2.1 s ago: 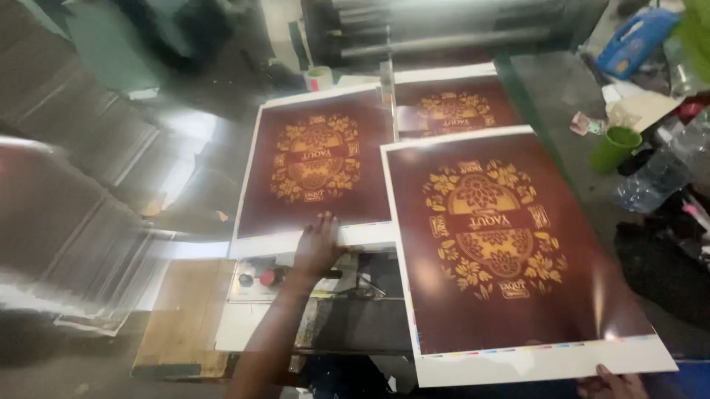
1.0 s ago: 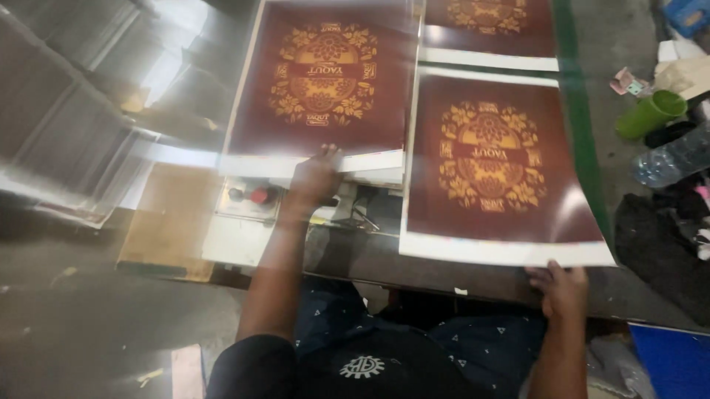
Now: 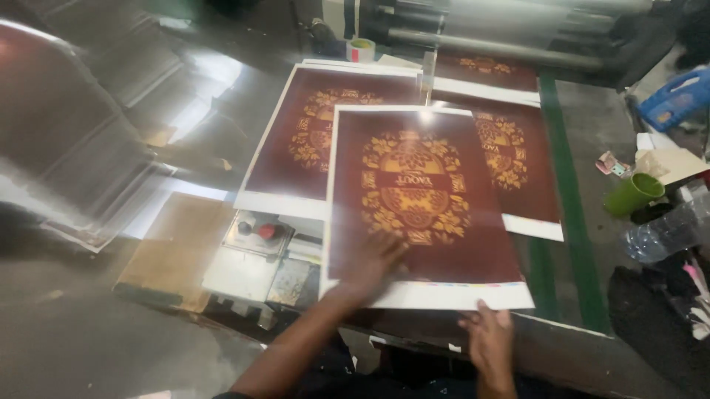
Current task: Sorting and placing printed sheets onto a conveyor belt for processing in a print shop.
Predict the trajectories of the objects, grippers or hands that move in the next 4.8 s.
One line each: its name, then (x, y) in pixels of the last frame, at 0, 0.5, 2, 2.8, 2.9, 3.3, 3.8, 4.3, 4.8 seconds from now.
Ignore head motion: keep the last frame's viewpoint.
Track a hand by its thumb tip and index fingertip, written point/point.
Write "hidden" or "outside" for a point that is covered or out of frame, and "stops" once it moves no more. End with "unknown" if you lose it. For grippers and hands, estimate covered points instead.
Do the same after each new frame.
maroon and gold printed sheet: (417, 183) (501, 226) (515, 173) (515, 173) (515, 173) (515, 173) hidden hidden hidden
maroon and gold printed sheet: (322, 129) (322, 129) (413, 193) (524, 268) (525, 272) (508, 255) (550, 211) stops
maroon and gold printed sheet: hidden hidden (311, 141) (344, 148) (342, 147) (340, 143) (346, 144) (424, 197) (495, 236)
left hand: (401, 268)/(408, 245) (351, 229)/(345, 201) (423, 305)/(428, 280) (344, 226)/(344, 217) (341, 223)/(339, 217) (339, 236)/(343, 220) (343, 226)/(349, 215) (419, 303)/(421, 276) (341, 231)/(341, 208)
right hand: (483, 305)/(486, 293) (568, 371)/(581, 357) (453, 311)/(452, 297) outside outside outside/(576, 390) (551, 368)/(559, 360) (476, 318)/(478, 305) (574, 395)/(587, 380)

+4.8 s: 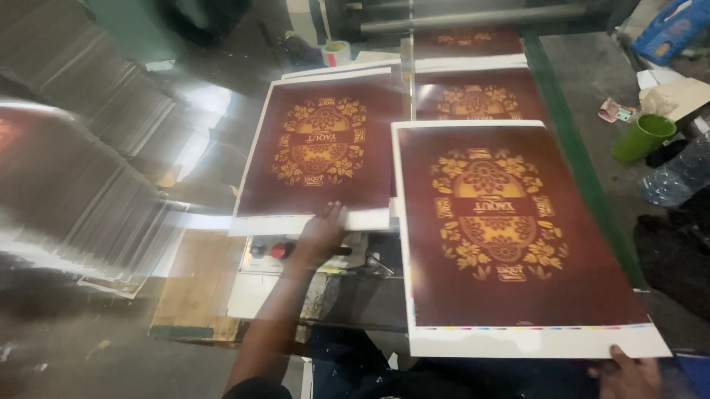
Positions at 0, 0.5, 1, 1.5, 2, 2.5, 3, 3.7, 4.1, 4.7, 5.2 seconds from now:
maroon and gold printed sheet: (495, 207) (518, 230) (534, 208) (524, 132) (524, 132) (524, 132) (524, 132) hidden hidden hidden hidden
maroon and gold printed sheet: (319, 140) (328, 146) (343, 156) (347, 155) (412, 185) (483, 211) (516, 241) (491, 190) (451, 112) stops
maroon and gold printed sheet: hidden hidden hidden (348, 164) (348, 164) (348, 164) (346, 160) (332, 167) (285, 201) hidden hidden
left hand: (345, 230)/(340, 207) (324, 221)/(328, 209) (337, 244)/(342, 230) (331, 241)/(334, 224) (445, 305)/(447, 277) (358, 262)/(349, 228) (330, 236)/(335, 225) (327, 242)/(331, 230) (366, 261)/(367, 242) (377, 246)/(379, 232) (354, 223)/(337, 195)
right hand: (611, 347)/(623, 329) (630, 377)/(640, 364) (607, 336)/(618, 320) (565, 318)/(579, 306) (469, 291)/(465, 279) (602, 340)/(607, 325) (636, 384)/(642, 373) (582, 289)/(588, 278) (514, 305)/(516, 293) unknown

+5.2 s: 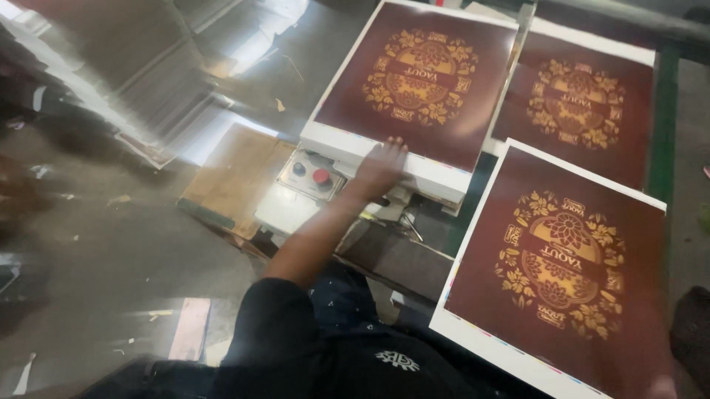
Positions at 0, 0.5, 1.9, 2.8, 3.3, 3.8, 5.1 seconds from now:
maroon and gold printed sheet: hidden (549, 264) (587, 104) (611, 52) (611, 52) hidden hidden
maroon and gold printed sheet: (419, 76) (433, 80) (422, 63) (548, 173) (562, 210) (566, 149) (599, 69)
maroon and gold printed sheet: hidden hidden hidden (427, 68) (427, 68) (426, 73) (571, 214)
left hand: (408, 180)/(403, 146) (410, 159)/(411, 147) (400, 160)/(405, 147) (424, 191)/(428, 178) (404, 178)/(406, 153) (406, 182)/(403, 153) (409, 190)/(406, 153)

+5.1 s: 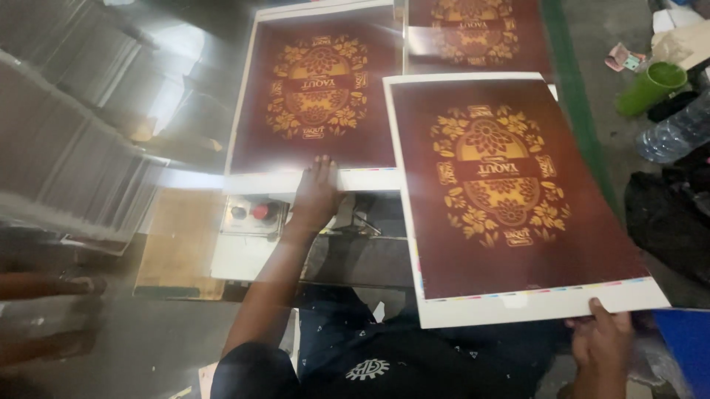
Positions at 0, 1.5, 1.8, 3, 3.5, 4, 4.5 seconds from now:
maroon and gold printed sheet: (497, 170) (512, 63) (512, 63) hidden hidden hidden hidden
maroon and gold printed sheet: (317, 85) (394, 126) (454, 145) (506, 138) (538, 86) stops
maroon and gold printed sheet: hidden (328, 92) (328, 92) (342, 93) (408, 93) (443, 143) (520, 176)
maroon and gold printed sheet: hidden hidden hidden hidden hidden (304, 89) (321, 86)
left hand: (350, 196)/(333, 162) (435, 252)/(436, 223) (347, 195)/(345, 180) (328, 191)/(326, 181) (383, 204)/(389, 183) (387, 215)/(389, 206) (328, 186)/(327, 168)
right hand: (591, 299)/(599, 284) (458, 235)/(455, 225) (539, 256)/(543, 243) (549, 236)/(551, 230) (496, 250)/(495, 236) (506, 248)/(508, 234) (604, 309)/(609, 302)

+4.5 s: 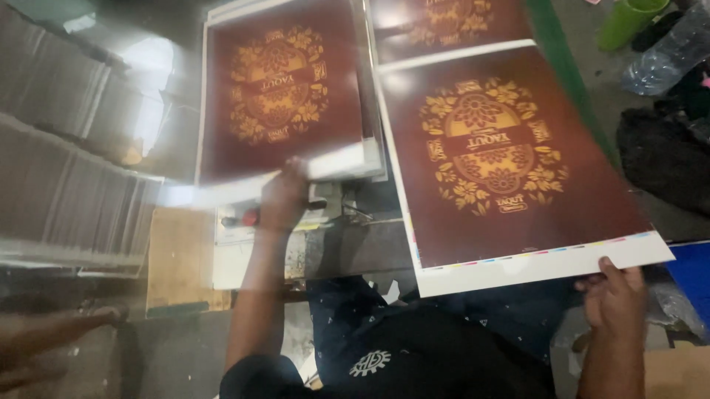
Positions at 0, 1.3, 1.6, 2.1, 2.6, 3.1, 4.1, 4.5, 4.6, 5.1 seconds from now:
maroon and gold printed sheet: (488, 142) (459, 75) (459, 75) (459, 75) (459, 75) hidden hidden hidden hidden hidden
maroon and gold printed sheet: (278, 83) (313, 114) (357, 130) (451, 142) (489, 159) (471, 129) (461, 35) (461, 35) (461, 35) hidden
maroon and gold printed sheet: hidden (271, 103) (271, 103) (271, 103) (274, 96) (282, 94) (387, 127) (469, 138) (483, 147) (483, 158)
maroon and gold printed sheet: hidden hidden hidden hidden hidden hidden (281, 99) (281, 99) (287, 95) (298, 108)
left hand: (308, 182)/(303, 165) (374, 206)/(374, 189) (429, 246)/(426, 216) (327, 202)/(313, 169) (304, 178)/(302, 174) (301, 172)/(302, 170) (381, 216)/(385, 201) (331, 213)/(318, 177) (308, 195)/(305, 170) (308, 201)/(311, 187)
right hand: (602, 258)/(607, 251) (485, 229)/(483, 214) (458, 220)/(453, 211) (575, 247)/(579, 233) (594, 271)/(600, 261) (559, 221)/(563, 211) (502, 220)/(502, 209) (591, 250)/(596, 237) (604, 265)/(609, 254) (587, 269)/(592, 257)

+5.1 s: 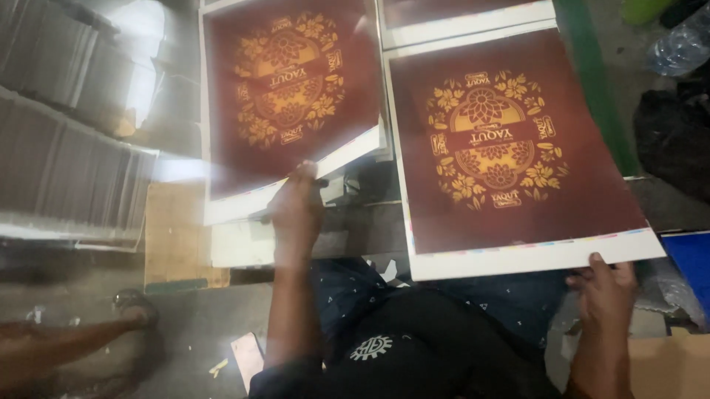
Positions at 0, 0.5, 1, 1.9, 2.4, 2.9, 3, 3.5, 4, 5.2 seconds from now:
maroon and gold printed sheet: (493, 136) (479, 94) (460, 1) (460, 1) (460, 1) hidden hidden hidden hidden hidden
maroon and gold printed sheet: (288, 80) (286, 88) (363, 118) (495, 147) (502, 140) (496, 90) (506, 62) (506, 62) (506, 62) hidden
maroon and gold printed sheet: hidden hidden (272, 34) (272, 34) (287, 54) (298, 69) (300, 71) (369, 115) (472, 119) (477, 101)
maroon and gold printed sheet: hidden hidden hidden hidden hidden hidden hidden (282, 39) (282, 39) (294, 75)
left hand: (307, 180)/(310, 165) (304, 181)/(307, 167) (414, 214)/(412, 197) (323, 158)/(304, 136) (298, 144)/(298, 144) (315, 170)/(315, 159) (318, 174)/(318, 161) (444, 237)/(442, 218) (337, 161)/(308, 129) (322, 173)/(326, 162)
right hand: (592, 253)/(599, 242) (566, 208)/(573, 197) (446, 220)/(440, 203) (596, 257)/(603, 244) (580, 258)/(589, 243) (551, 197)/(554, 186) (546, 204)/(556, 191) (460, 213)/(453, 205) (585, 234)/(590, 217) (553, 207)/(556, 196)

